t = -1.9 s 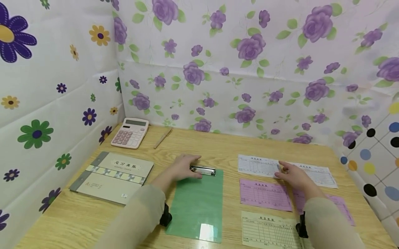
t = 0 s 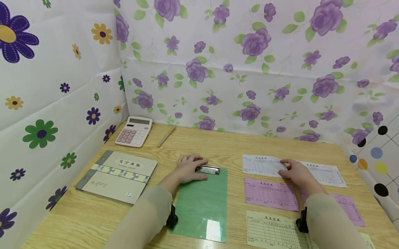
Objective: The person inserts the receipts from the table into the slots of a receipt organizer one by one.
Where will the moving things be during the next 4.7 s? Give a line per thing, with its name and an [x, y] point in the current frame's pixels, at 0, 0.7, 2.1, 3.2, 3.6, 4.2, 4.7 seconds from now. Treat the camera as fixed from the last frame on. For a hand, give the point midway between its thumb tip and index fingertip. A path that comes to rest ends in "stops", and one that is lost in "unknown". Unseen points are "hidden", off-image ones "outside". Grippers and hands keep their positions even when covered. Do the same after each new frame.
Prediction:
white receipt: [264, 165] [267, 160] [244, 183] [207, 194] [205, 193] [204, 188] [205, 182]
right hand: [275, 165] [278, 157] [257, 174] [219, 186] [216, 188] [217, 184] [217, 181]

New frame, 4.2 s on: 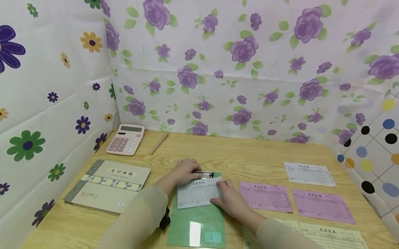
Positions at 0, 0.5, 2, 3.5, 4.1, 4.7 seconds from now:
right hand: [211, 189] [211, 186] [239, 178] [271, 194] stops

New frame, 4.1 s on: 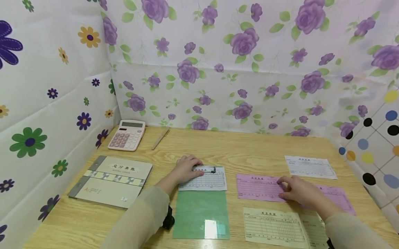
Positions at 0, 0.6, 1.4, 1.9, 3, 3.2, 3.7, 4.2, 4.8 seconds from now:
pink receipt: [262, 188] [261, 188] [261, 187] [261, 189] [262, 181] [259, 179] [237, 184] [213, 191] [201, 198]
right hand: [272, 188] [273, 187] [273, 187] [273, 185] [276, 171] [274, 169] [251, 172] [226, 177] [215, 183]

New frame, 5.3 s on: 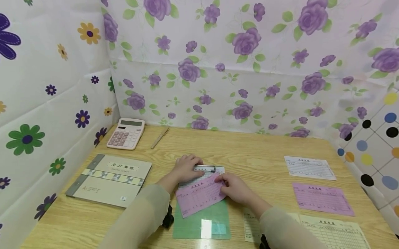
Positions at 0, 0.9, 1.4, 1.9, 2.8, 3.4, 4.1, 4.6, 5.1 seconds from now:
pink receipt: [201, 195] [201, 198] [202, 196] [201, 196] [201, 186] [201, 182] [202, 182] [205, 180] [205, 180]
right hand: [216, 183] [213, 186] [212, 184] [211, 184] [213, 179] [214, 176] [213, 175] [228, 175] [251, 179]

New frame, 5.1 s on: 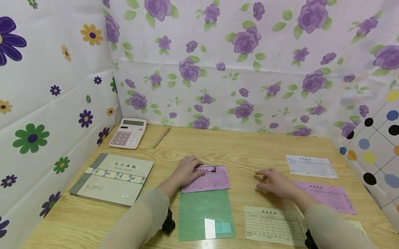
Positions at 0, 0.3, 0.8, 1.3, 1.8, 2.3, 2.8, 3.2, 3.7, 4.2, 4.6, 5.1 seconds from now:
yellow receipt: [273, 225] [273, 225] [273, 225] [274, 221] [268, 205] [268, 205] [266, 201] [266, 201] [266, 202] [269, 194] [272, 193] [270, 189]
right hand: [252, 178] [263, 183] [274, 203] [274, 206] [272, 193] [280, 202] [278, 197] [277, 197] [276, 196] [279, 189] [280, 185] [279, 181]

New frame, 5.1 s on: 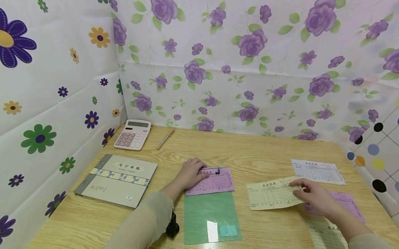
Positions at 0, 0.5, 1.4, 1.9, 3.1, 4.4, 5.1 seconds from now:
yellow receipt: [275, 194] [264, 186] [223, 193] [212, 194] [209, 194] [208, 187] [207, 183]
right hand: [285, 185] [276, 178] [233, 182] [222, 184] [220, 185] [218, 180] [218, 177]

